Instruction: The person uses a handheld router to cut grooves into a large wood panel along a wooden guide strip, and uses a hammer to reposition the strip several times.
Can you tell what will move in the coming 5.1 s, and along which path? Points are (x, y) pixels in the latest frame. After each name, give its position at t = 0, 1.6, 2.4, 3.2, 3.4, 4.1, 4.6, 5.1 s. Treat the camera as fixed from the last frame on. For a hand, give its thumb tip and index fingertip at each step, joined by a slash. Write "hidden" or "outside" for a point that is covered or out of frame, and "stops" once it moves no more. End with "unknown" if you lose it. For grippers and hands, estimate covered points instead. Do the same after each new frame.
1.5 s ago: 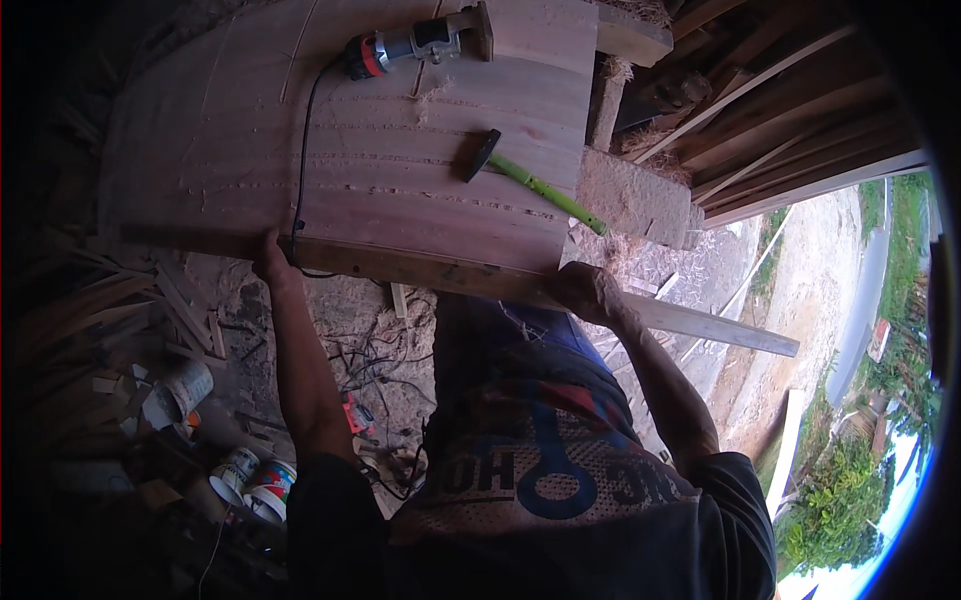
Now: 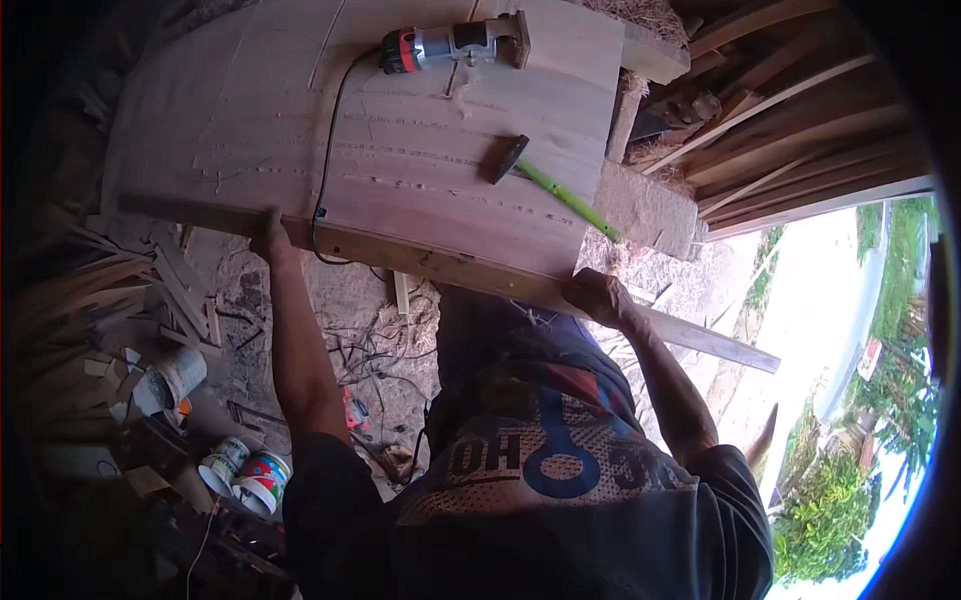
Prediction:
long wooden guide strip: (387, 255) (360, 244) (339, 245) (340, 246) (342, 244) (360, 255) stops
left hand: (277, 205)/(267, 219) (261, 209)/(257, 213) (269, 219)/(265, 222) (267, 217)/(267, 220) (267, 215)/(267, 218) (257, 223)/(251, 234) (430, 212)/(419, 192) (430, 210)/(417, 187)
right hand: (569, 295)/(570, 290) (575, 297)/(577, 295) (589, 297)/(592, 291) (588, 295)/(591, 289) (588, 296)/(591, 289) (582, 292)/(587, 289) (569, 291)/(571, 287) (568, 289)/(570, 286)

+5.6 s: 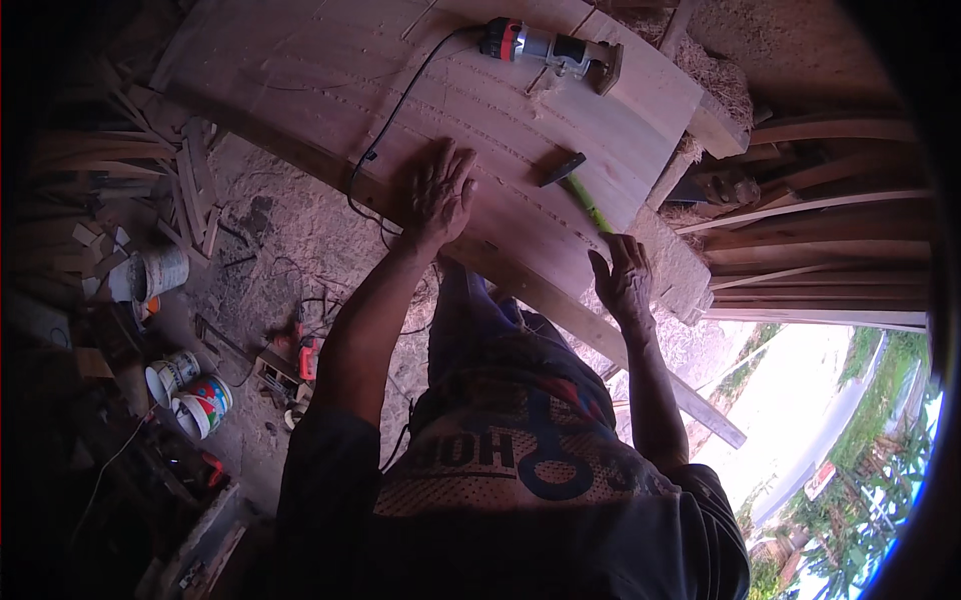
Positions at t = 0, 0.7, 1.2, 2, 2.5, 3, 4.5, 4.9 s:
long wooden guide strip: (387, 204) (387, 204) (387, 204) (387, 204) (387, 204) (357, 181) (343, 177) (345, 168)
green-handled hammer: (587, 202) (582, 193) (526, 259) (527, 254) (537, 233) (543, 187) (511, 160) (269, 78)
left hand: (472, 183)/(469, 152) (475, 181)/(473, 150) (476, 182)/(473, 150) (475, 183)/(474, 151) (481, 183)/(479, 151) (303, 143)/(285, 145) (266, 125)/(281, 135) (272, 129)/(283, 132)
right hand: (591, 256)/(601, 233) (585, 219)/(592, 185) (546, 280)/(522, 246) (543, 274)/(523, 241) (548, 254)/(538, 221) (548, 214)/(559, 175) (522, 187)/(535, 159) (302, 104)/(286, 77)

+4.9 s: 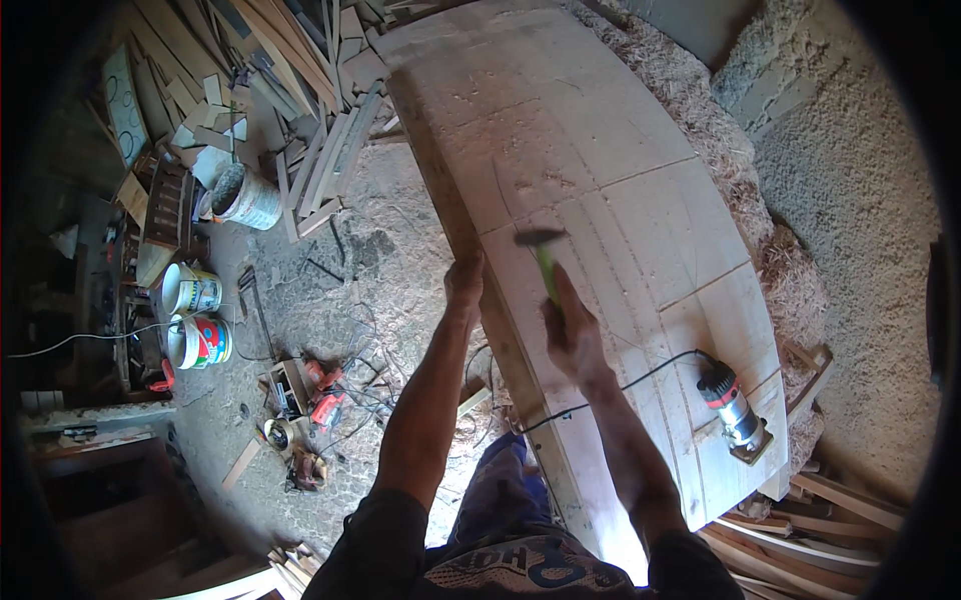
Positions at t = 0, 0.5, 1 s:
green-handled hammer: (548, 271) (461, 201) (456, 203)
right hand: (544, 308)/(552, 268) (495, 224)/(474, 190) (490, 231)/(469, 199)

